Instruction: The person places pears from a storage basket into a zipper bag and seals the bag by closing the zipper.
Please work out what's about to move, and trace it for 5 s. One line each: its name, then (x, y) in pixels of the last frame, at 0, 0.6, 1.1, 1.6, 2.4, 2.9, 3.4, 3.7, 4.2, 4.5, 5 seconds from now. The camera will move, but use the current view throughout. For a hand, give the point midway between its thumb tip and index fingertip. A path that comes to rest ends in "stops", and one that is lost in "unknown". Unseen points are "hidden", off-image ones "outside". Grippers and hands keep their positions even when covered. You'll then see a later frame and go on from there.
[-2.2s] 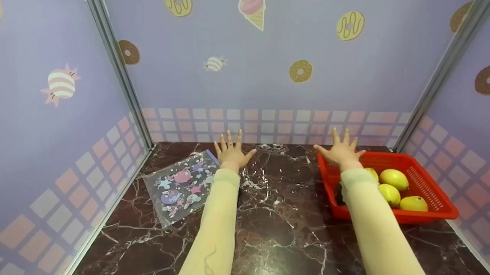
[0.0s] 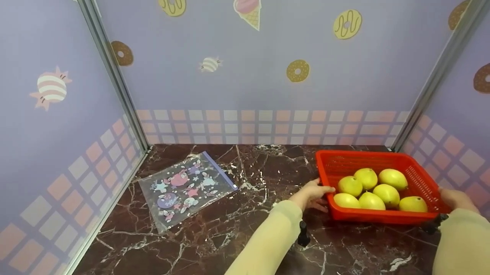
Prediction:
red plastic basket: (381, 187) (371, 185) (351, 184) (328, 185) (293, 191) (285, 193) stops
clear cartoon-print zipper bag: (186, 190) (186, 190) (186, 190) (186, 190) (186, 190) (186, 190) (186, 190) (185, 188) (179, 203) (176, 208) (177, 209)
left hand: (329, 182) (320, 181) (300, 180) (276, 181) (241, 187) (233, 189) (222, 180) (205, 187) (198, 194) (197, 205) (213, 194)

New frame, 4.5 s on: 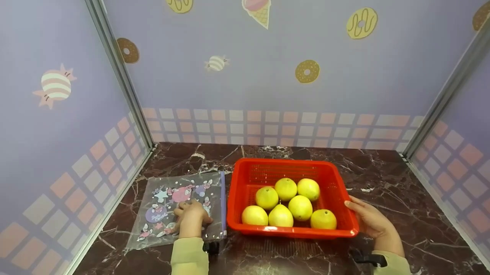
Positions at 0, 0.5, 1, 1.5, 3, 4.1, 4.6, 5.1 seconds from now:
clear cartoon-print zipper bag: (178, 209) (179, 210) (179, 210) (175, 208) (205, 195) (212, 193) (210, 193) (216, 199)
left hand: (199, 207) (216, 196) (215, 200) (207, 195) (223, 175) (219, 179) (198, 175) (217, 173)
right hand: (340, 195) (339, 195) (340, 195) (339, 195) (320, 175) (235, 184) (249, 186) (245, 187)

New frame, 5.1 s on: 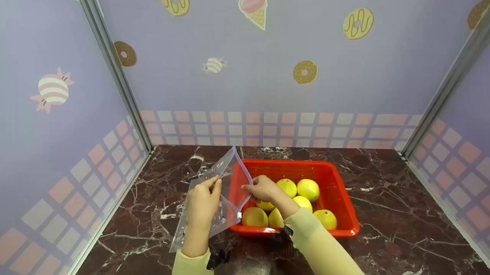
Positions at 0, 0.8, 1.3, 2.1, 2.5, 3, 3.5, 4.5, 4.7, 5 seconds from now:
yellow pear: (254, 218) (254, 218) (254, 218) (250, 217) (249, 213) (250, 203) (259, 188) (243, 174) (241, 179) (236, 185)
right hand: (244, 189) (250, 191) (243, 206) (243, 212) (242, 207) (245, 197) (252, 181) (239, 166) (235, 172) (229, 181)

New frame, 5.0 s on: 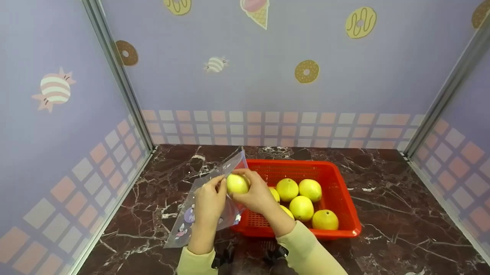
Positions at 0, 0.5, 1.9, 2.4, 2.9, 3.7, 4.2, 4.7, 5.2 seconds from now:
yellow pear: (287, 213) (287, 213) (287, 213) (287, 213) (287, 213) (280, 215) (278, 215) (278, 213) (280, 206)
right hand: (230, 180) (229, 181) (244, 179) (260, 184) (268, 196) (271, 212) (271, 216) (271, 212) (269, 203)

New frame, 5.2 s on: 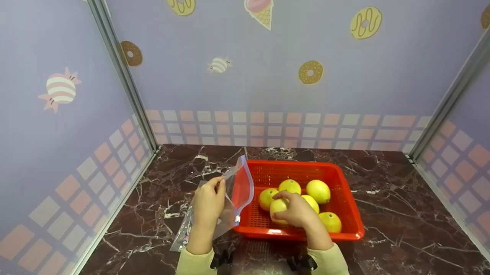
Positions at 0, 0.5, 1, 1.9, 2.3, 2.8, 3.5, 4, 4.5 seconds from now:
yellow pear: (280, 210) (279, 204) (278, 198) (267, 188) (258, 184) (240, 187) (234, 191) hidden hidden
right hand: (272, 205) (270, 196) (269, 190) (260, 180) (250, 177) (232, 181) (226, 185) (227, 183) (229, 184)

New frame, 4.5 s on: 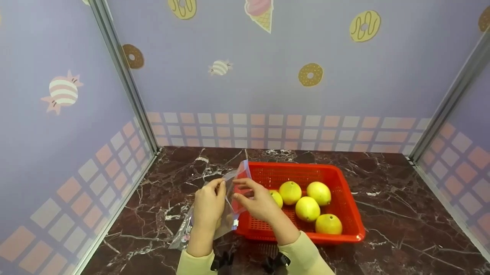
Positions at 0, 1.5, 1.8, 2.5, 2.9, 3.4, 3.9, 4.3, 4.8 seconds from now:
right hand: (230, 186) (261, 190) (270, 191) (292, 199) (305, 206) (313, 211) (316, 221) stops

